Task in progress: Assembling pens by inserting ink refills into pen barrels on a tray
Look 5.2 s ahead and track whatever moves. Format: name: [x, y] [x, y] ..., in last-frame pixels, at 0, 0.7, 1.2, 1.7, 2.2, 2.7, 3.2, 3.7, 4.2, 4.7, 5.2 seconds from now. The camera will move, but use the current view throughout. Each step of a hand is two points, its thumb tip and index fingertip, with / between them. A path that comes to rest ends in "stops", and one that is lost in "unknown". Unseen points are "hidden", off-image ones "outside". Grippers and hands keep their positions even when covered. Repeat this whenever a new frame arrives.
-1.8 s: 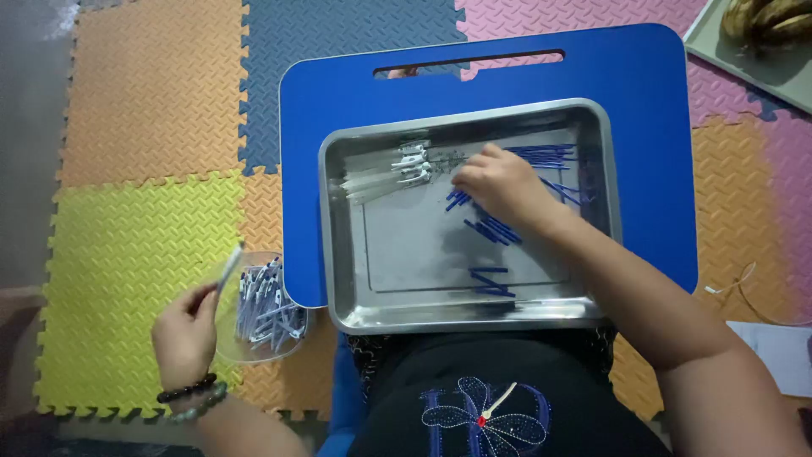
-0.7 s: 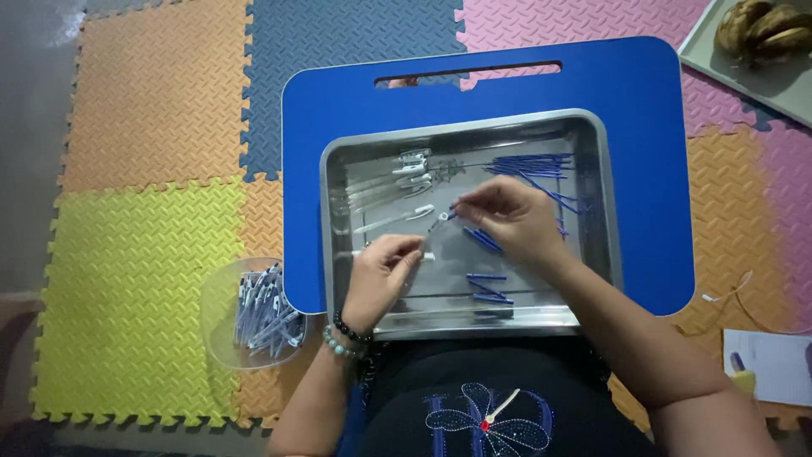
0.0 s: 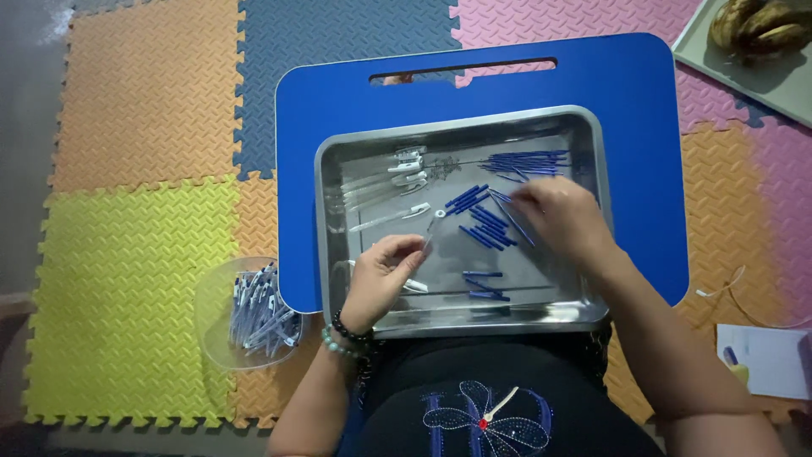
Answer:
clear pen barrel with white clip: [429, 234] [428, 242] [433, 250] [377, 145] [383, 212] [428, 245] [431, 250] [433, 253] [439, 255] [384, 237] hidden
thin blue ink refill: [514, 221] [476, 226] [473, 228] hidden hidden hidden hidden hidden hidden hidden hidden
short blue pen plunger: hidden hidden hidden hidden [481, 213] [465, 225] [474, 226] [476, 233] hidden hidden hidden
left hand: [422, 253]/[423, 240] [423, 261]/[422, 246] [425, 264]/[428, 252] [366, 159]/[375, 153] [386, 217]/[392, 208] [425, 260]/[424, 247] [428, 265]/[424, 253] [430, 267]/[428, 260] [433, 268]/[435, 262] [382, 250]/[381, 242] [215, 288]/[197, 277]
right hand: [519, 205]/[515, 198] [508, 230]/[502, 224] [490, 217]/[480, 210] [474, 245]/[481, 230] [488, 214]/[482, 208] [479, 225]/[480, 217] [490, 224]/[485, 209] [492, 225]/[491, 225] [479, 240]/[477, 240] [477, 225]/[470, 214] [444, 187]/[433, 185]

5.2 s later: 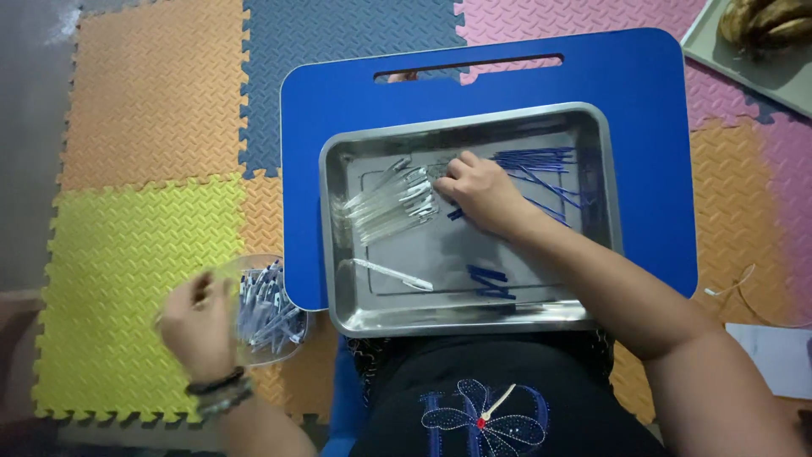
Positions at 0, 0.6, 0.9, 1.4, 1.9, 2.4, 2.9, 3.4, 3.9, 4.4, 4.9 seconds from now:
clear pen barrel with white clip: [393, 274] [413, 251] [429, 252] [438, 257] [430, 261] [433, 256] [431, 257] [429, 255] [436, 260] [441, 260] [446, 265]
thin blue ink refill: hidden hidden hidden [549, 187] [530, 181] [478, 229] hidden hidden hidden hidden hidden
short blue pen plunger: hidden hidden hidden hidden hidden hidden hidden [480, 275] [471, 242] [476, 243] [477, 248]
left hand: [222, 285]/[204, 274] [407, 261]/[415, 252] [424, 265]/[429, 252] [435, 268]/[441, 258] [428, 265]/[432, 253] [428, 268]/[432, 255] [429, 269]/[434, 256] [424, 268]/[427, 256] [431, 271]/[436, 261] [431, 274]/[438, 263] [434, 279]/[443, 269]
right hand: [450, 185]/[438, 183] [480, 214]/[473, 204] [464, 230]/[459, 225] [464, 242]/[456, 239] [544, 192]/[547, 187] [489, 229]/[485, 220] [485, 246]/[477, 239] [488, 280]/[493, 269] [485, 249]/[484, 241] [490, 246]/[492, 243] [490, 248]/[492, 248]

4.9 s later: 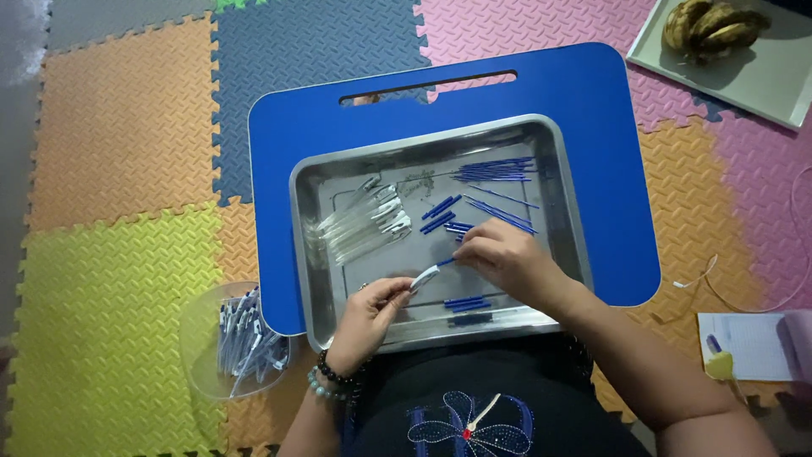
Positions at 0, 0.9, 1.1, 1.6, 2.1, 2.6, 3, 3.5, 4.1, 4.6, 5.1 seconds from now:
clear pen barrel with white clip: [419, 281] [412, 284] [412, 286] [414, 283] [414, 284] [410, 285] [205, 297] [217, 376] stops
clear pen barrel with white clip: hidden hidden hidden hidden hidden hidden hidden hidden [394, 239] [402, 250] [386, 257]
left hand: [408, 295]/[417, 285] [407, 295]/[414, 284] [407, 295]/[414, 284] [409, 294]/[418, 286] [410, 293]/[417, 287] [407, 295]/[415, 288] [196, 322]/[198, 311] [332, 231]/[340, 217] [384, 258]/[391, 242] [387, 272]/[395, 257] [387, 273]/[385, 257]
right hand: [459, 260]/[461, 260] [458, 265]/[457, 264] [454, 269]/[455, 266] [453, 274]/[450, 261] [455, 270]/[453, 268] [450, 274]/[448, 269] [441, 206]/[443, 199] [434, 206]/[440, 201] [442, 218]/[439, 213] [434, 230]/[429, 228] [494, 211]/[492, 205]

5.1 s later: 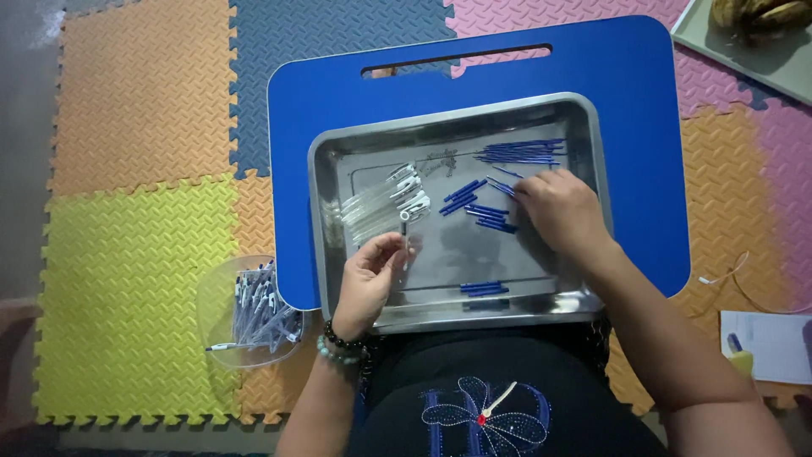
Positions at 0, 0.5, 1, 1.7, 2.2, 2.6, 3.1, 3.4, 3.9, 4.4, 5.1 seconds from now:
clear pen barrel with white clip: [405, 236] [418, 238] [421, 238] [429, 252] [416, 239] [418, 245] [427, 250] [427, 250] [434, 255] [436, 255] [442, 259]
thin blue ink refill: [507, 188] [511, 189] [466, 223] hidden hidden hidden hidden hidden hidden hidden hidden
short blue pen plunger: hidden hidden hidden hidden hidden [478, 254] [470, 236] [463, 236] [468, 237] [471, 235] hidden
bunch of blue pen plungers: [482, 287] [482, 287] [482, 287] [482, 287] [477, 252] [478, 239] stops
left hand: [405, 253]/[404, 237] [410, 256]/[411, 242] [411, 257]/[414, 242] [420, 267]/[425, 256] [413, 259]/[411, 244] [412, 263]/[413, 248] [418, 269]/[419, 254] [418, 269]/[421, 254] [421, 273]/[429, 262] [423, 273]/[429, 262] [430, 274]/[435, 267]
right hand: [519, 194]/[517, 188] [527, 199]/[531, 191] [487, 228]/[478, 221] [461, 262]/[450, 206] [485, 263]/[488, 250] [484, 249]/[495, 243] [482, 241]/[483, 232] [478, 241]/[475, 231] [481, 235]/[482, 223] [486, 228]/[478, 224] [472, 245]/[468, 241]

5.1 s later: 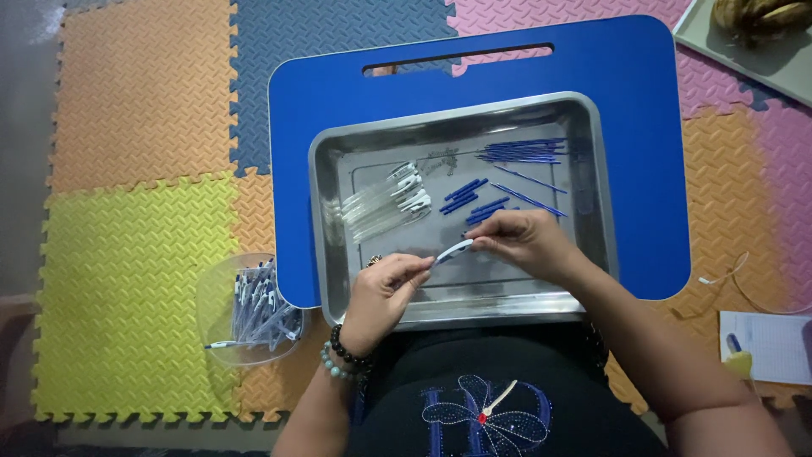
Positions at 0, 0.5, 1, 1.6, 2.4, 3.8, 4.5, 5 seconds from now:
clear pen barrel with white clip: [443, 256] [426, 247] [395, 241] hidden hidden hidden hidden hidden
clear pen barrel with white clip: hidden hidden hidden hidden [386, 202] [415, 245] [426, 247] [427, 248]
thin blue ink refill: hidden hidden hidden hidden hidden [518, 196] [516, 195] [468, 230]
left hand: [430, 272]/[435, 265] [414, 267]/[418, 248] [397, 251]/[394, 236] [211, 291]/[189, 278] [377, 213]/[380, 203] [421, 254]/[420, 237] [427, 259]/[427, 242] [425, 259]/[426, 243]
right hand: [473, 243]/[468, 239] [471, 222]/[465, 217] [474, 216]/[468, 206] [457, 166]/[459, 170] [461, 162]/[463, 150] [535, 207]/[540, 202] [531, 204]/[535, 199] [487, 230]/[479, 222]

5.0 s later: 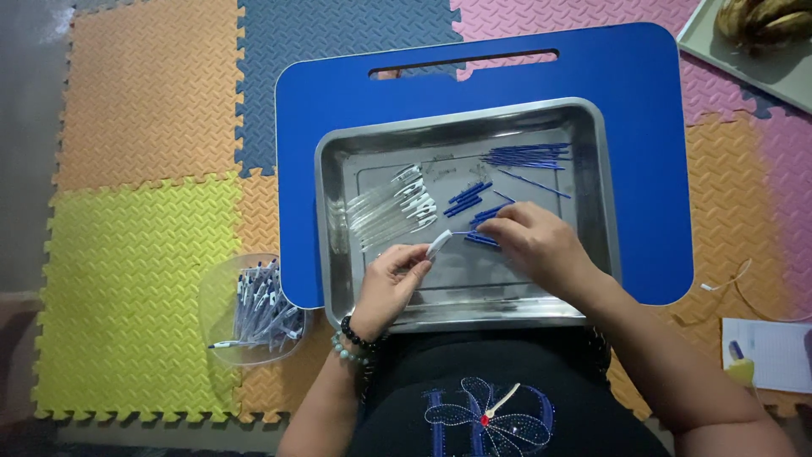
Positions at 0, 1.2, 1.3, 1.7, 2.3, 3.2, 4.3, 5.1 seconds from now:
left hand: [429, 262]/[431, 245] [423, 261]/[425, 244] [429, 263]/[430, 246] [436, 271]/[439, 253] [442, 274]/[446, 257] [433, 270]/[439, 262] stops
right hand: [491, 233]/[484, 224] [486, 243]/[491, 240] [487, 242]/[493, 239] [477, 257]/[463, 223] [478, 234]/[469, 213] [477, 235]/[476, 237] [485, 240]/[480, 241] [486, 247]/[479, 244]

